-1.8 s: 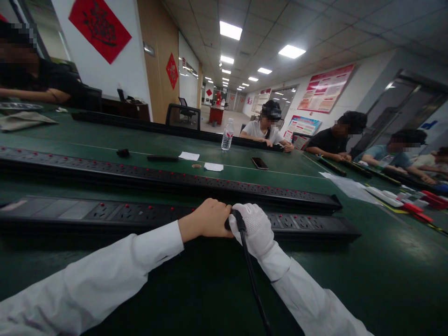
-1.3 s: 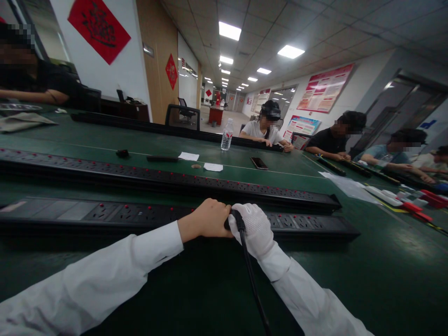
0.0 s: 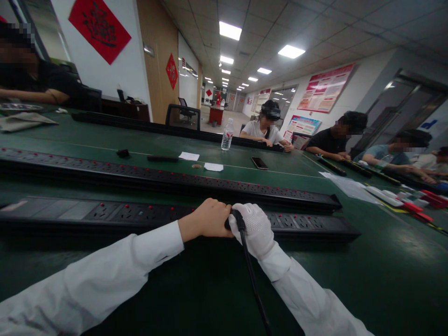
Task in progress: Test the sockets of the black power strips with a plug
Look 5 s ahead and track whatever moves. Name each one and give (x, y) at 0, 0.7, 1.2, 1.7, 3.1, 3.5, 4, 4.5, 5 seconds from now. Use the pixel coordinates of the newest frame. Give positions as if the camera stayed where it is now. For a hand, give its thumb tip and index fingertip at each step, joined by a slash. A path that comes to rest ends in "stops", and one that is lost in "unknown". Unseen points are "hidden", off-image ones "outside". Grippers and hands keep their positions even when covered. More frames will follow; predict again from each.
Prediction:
black plug with cord: (239, 221) (239, 221) (239, 221) (241, 220) (238, 224) (244, 225) (251, 224) (246, 222) (244, 225)
black power strip with grey panels: (195, 219) (195, 219) (195, 219) (199, 221) (205, 223) (201, 225) (212, 223) stops
left hand: (239, 233)/(229, 216) (240, 232)/(230, 215) (239, 232)/(229, 216) (240, 238)/(233, 203) (239, 238)/(230, 215) (222, 247)/(220, 210) (211, 241)/(211, 214) (221, 237)/(221, 213) (222, 208)/(221, 212)
right hand: (234, 216)/(234, 211) (234, 216)/(234, 211) (233, 217)/(235, 211) (233, 217)/(237, 212) (230, 212)/(234, 214) (242, 242)/(243, 215) (252, 242)/(259, 221) (237, 230)/(241, 210) (236, 222)/(239, 216)

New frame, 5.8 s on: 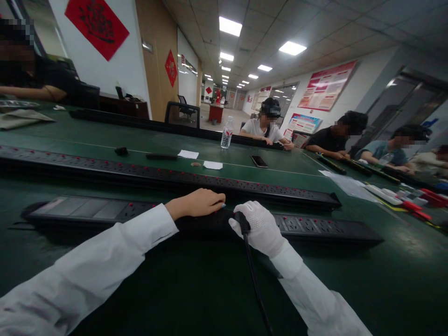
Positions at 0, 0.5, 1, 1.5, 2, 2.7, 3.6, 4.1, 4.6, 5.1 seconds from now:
left hand: (223, 205)/(223, 205) (217, 204)/(226, 200) (217, 204)/(224, 202) (218, 204)/(225, 204) (216, 202)/(221, 201) (214, 199)/(217, 204) (215, 197)/(218, 204) (216, 199)/(225, 210) (217, 200)/(226, 211) (216, 205)/(229, 209)

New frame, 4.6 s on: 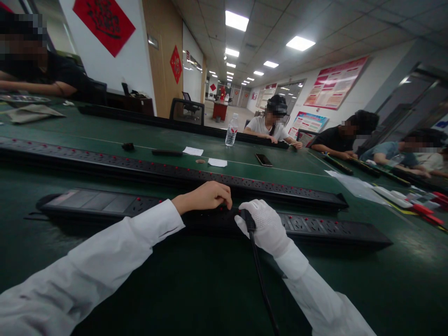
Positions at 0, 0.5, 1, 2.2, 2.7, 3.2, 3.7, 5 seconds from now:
black plug with cord: (249, 221) (248, 221) (259, 209) (231, 204) (227, 220) stops
left hand: (222, 198)/(231, 208) (221, 202)/(234, 206) (222, 202)/(228, 205) (223, 200)/(222, 204) stops
right hand: (240, 217)/(241, 211) (240, 217)/(242, 211) (248, 205)/(248, 194) (221, 200)/(231, 204) (221, 212)/(222, 198) (224, 219)/(224, 201) stops

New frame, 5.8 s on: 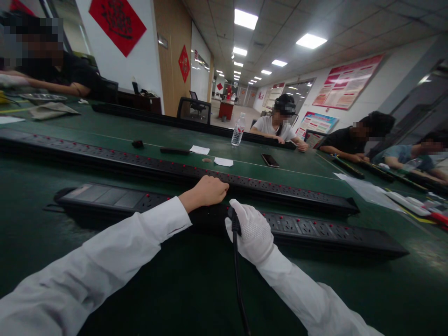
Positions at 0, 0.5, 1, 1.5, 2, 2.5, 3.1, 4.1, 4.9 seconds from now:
black plug with cord: (234, 220) (234, 219) (234, 220) (234, 220) (234, 221) (234, 221) (234, 221) (211, 205) (216, 200)
left hand: (225, 190)/(224, 192) (226, 191)/(223, 191) (225, 192)/(223, 191) (229, 192)/(230, 189) (233, 196)/(232, 193) (231, 195)/(232, 193) (228, 197)/(231, 193) (195, 187)/(196, 189) (197, 194)/(201, 195)
right hand: (231, 221)/(232, 201) (230, 221)/(232, 201) (231, 221)/(232, 201) (230, 221)/(232, 201) (231, 221)/(232, 201) (231, 221)/(232, 202) (230, 221)/(233, 201) (204, 205)/(206, 201) (209, 198)/(210, 196)

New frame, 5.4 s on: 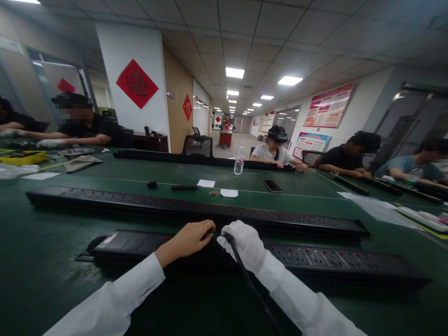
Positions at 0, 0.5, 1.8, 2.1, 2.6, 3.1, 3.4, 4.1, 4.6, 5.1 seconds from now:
black plug with cord: (228, 240) (221, 244) (226, 253) stops
left hand: (212, 235)/(216, 231) (213, 233)/(217, 232) (209, 232)/(213, 232) (209, 237)/(212, 235) (199, 238)/(215, 236) (200, 237)/(215, 236) (200, 237)/(215, 236) (201, 238)/(215, 236) stops
right hand: (221, 238)/(226, 235) (220, 245)/(218, 239) (224, 254)/(218, 241) (223, 254)/(217, 241) unknown

